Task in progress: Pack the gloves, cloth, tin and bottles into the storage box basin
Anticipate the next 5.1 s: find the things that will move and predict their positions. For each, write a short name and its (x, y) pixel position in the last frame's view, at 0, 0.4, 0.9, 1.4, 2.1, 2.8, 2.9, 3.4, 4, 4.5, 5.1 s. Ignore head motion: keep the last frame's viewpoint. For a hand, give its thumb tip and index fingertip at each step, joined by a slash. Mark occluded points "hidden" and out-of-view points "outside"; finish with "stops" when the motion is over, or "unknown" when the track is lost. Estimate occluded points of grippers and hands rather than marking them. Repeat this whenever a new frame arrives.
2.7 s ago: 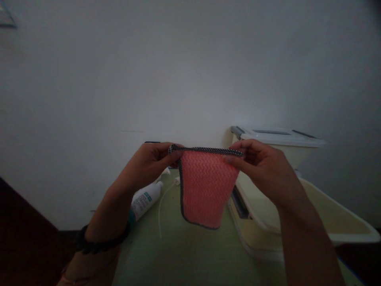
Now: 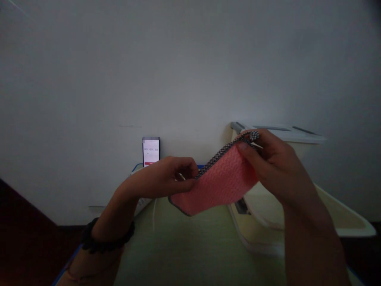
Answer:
pink cloth with checkered trim: (220, 181) (219, 179) (210, 194) (203, 197) (205, 191) (215, 191) (212, 193) (203, 194) (228, 191) (239, 177) (240, 178)
left hand: (195, 184)/(196, 184) (191, 184)/(195, 181) (174, 176)/(173, 173) (155, 162)/(147, 165) (154, 162)/(145, 160) (201, 181)/(198, 170) (203, 184)/(201, 172) (197, 176)/(199, 174) (209, 195)/(202, 186) (201, 205)/(206, 184) (197, 195)/(200, 196)
right hand: (240, 146)/(237, 144) (244, 146)/(242, 141) (222, 159)/(214, 156) (211, 164)/(203, 162) (213, 162)/(204, 158) (228, 151)/(224, 149) (227, 153)/(222, 149) (222, 156)/(225, 153) (249, 137)/(254, 135) (262, 129)/(267, 130) (269, 127)/(274, 127)

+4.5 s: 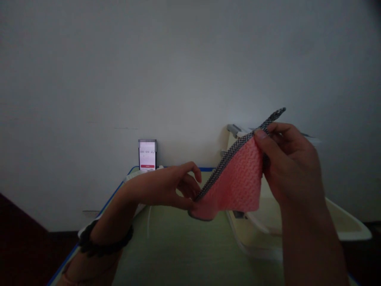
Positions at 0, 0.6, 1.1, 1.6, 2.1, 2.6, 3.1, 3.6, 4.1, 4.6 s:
pink cloth with checkered trim: (235, 182) (235, 182) (224, 184) (217, 182) (213, 192) (215, 190) (208, 194) (204, 203) (206, 201) (191, 180)
left hand: (196, 211)/(202, 189) (193, 200)/(196, 201) (184, 195)/(186, 198) (175, 197)/(180, 194) (185, 203)/(176, 198) (199, 187)/(198, 176) (200, 183)/(195, 180) (194, 185)/(193, 172) (200, 197)/(196, 199) (187, 171)/(187, 177)
right hand: (257, 133)/(262, 134) (264, 131)/(269, 131) (256, 137)/(260, 138) (253, 140)/(252, 142) (240, 144)/(239, 146) (226, 147)/(224, 147) (218, 148)/(217, 147) (215, 154)/(217, 152) (211, 158)/(213, 154) (217, 175)/(215, 170)

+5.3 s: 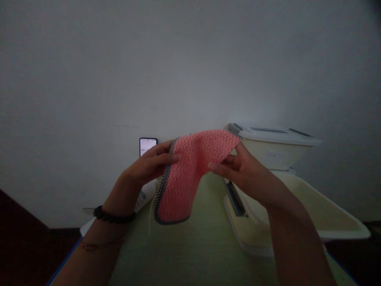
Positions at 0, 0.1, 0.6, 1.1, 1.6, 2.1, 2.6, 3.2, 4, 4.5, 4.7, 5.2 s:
pink cloth with checkered trim: (191, 164) (190, 164) (186, 173) (199, 172) (193, 173) (186, 170) (193, 197) (180, 181) (194, 185) (191, 178) (190, 178) (193, 194)
left hand: (181, 159)/(190, 148) (180, 157)/(189, 145) (172, 140)/(172, 132) (182, 160)/(183, 151) (173, 150)/(176, 153) (174, 143)/(174, 146) (185, 177)/(190, 174) (174, 154)/(179, 149) (174, 170)/(171, 165) (175, 165)/(171, 157) (176, 164)/(175, 157) (195, 174)/(196, 165)
right hand: (213, 163)/(213, 137) (212, 161)/(215, 135) (215, 153)/(217, 125) (217, 161)/(214, 148) (215, 153)/(215, 159) (208, 154)/(214, 139) (191, 178)/(197, 162) (203, 178)/(205, 182) (215, 173)/(218, 175) (214, 174)/(212, 164) (212, 180)/(211, 175) (201, 177)/(199, 176)

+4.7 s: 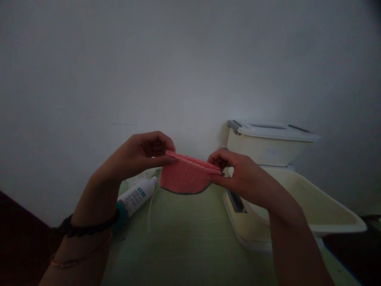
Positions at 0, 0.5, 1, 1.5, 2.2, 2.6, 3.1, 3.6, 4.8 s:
pink cloth with checkered trim: (187, 175) (190, 191) (191, 193) (190, 197) (191, 198) (172, 223) (189, 223) (182, 212) (184, 211)
left hand: (173, 162)/(172, 154) (192, 171)/(193, 162) (193, 174)/(194, 171) (195, 173)/(195, 174) (199, 177)/(194, 183) (174, 189)/(171, 190) (182, 210)/(183, 202) (175, 207)/(175, 197) (175, 211)/(178, 207)
right hand: (209, 177)/(209, 172) (198, 174)/(196, 173) (197, 167)/(196, 170) (196, 171)/(197, 175) (199, 169)/(205, 178) (190, 190)/(191, 200) (203, 199)/(195, 201) (189, 218)/(187, 215) (197, 211)/(195, 212)

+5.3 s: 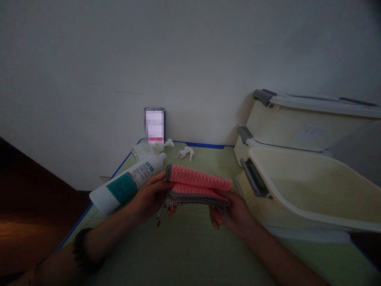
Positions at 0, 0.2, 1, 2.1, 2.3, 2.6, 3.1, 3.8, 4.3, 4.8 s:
pink cloth with checkered trim: (197, 188) (197, 191) (199, 192) (197, 190) (196, 192) (197, 193) (194, 194) (194, 200) stops
left hand: (177, 185)/(180, 182) (177, 187)/(178, 187) (172, 186)/(178, 186) (189, 205)/(185, 179) (187, 211)/(190, 183) (182, 204)/(186, 198) (183, 188)/(178, 185) (182, 203)/(191, 189) (183, 213)/(187, 187) (177, 222)/(180, 222)
right hand: (216, 187)/(208, 187) (222, 188)/(213, 189) (228, 180)/(219, 187) (213, 185)/(209, 185) (209, 186)/(206, 184) (211, 184)/(208, 184) (210, 203)/(205, 176) (204, 197)/(202, 178) (193, 225)/(198, 186) (198, 224)/(199, 221)

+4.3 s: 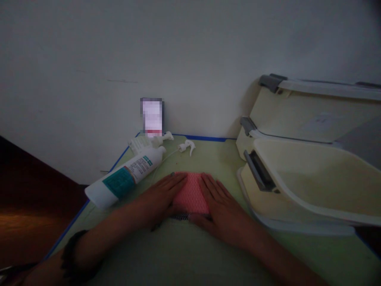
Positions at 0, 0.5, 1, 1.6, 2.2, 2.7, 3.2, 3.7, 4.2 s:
left hand: (183, 206)/(187, 181) (177, 216)/(180, 216) (172, 215)/(186, 215) (177, 211)/(183, 213) (177, 214)/(184, 213) (176, 215)/(175, 215) (183, 212)/(187, 200) (182, 213)/(183, 182) (187, 188)/(188, 173)
right hand: (193, 219)/(198, 180) (199, 218)/(199, 215) (203, 215)/(198, 215) (202, 217)/(203, 217) (201, 216)/(201, 218) (200, 220)/(199, 221) (196, 208)/(196, 185) (196, 206)/(204, 179) (205, 192)/(206, 180)

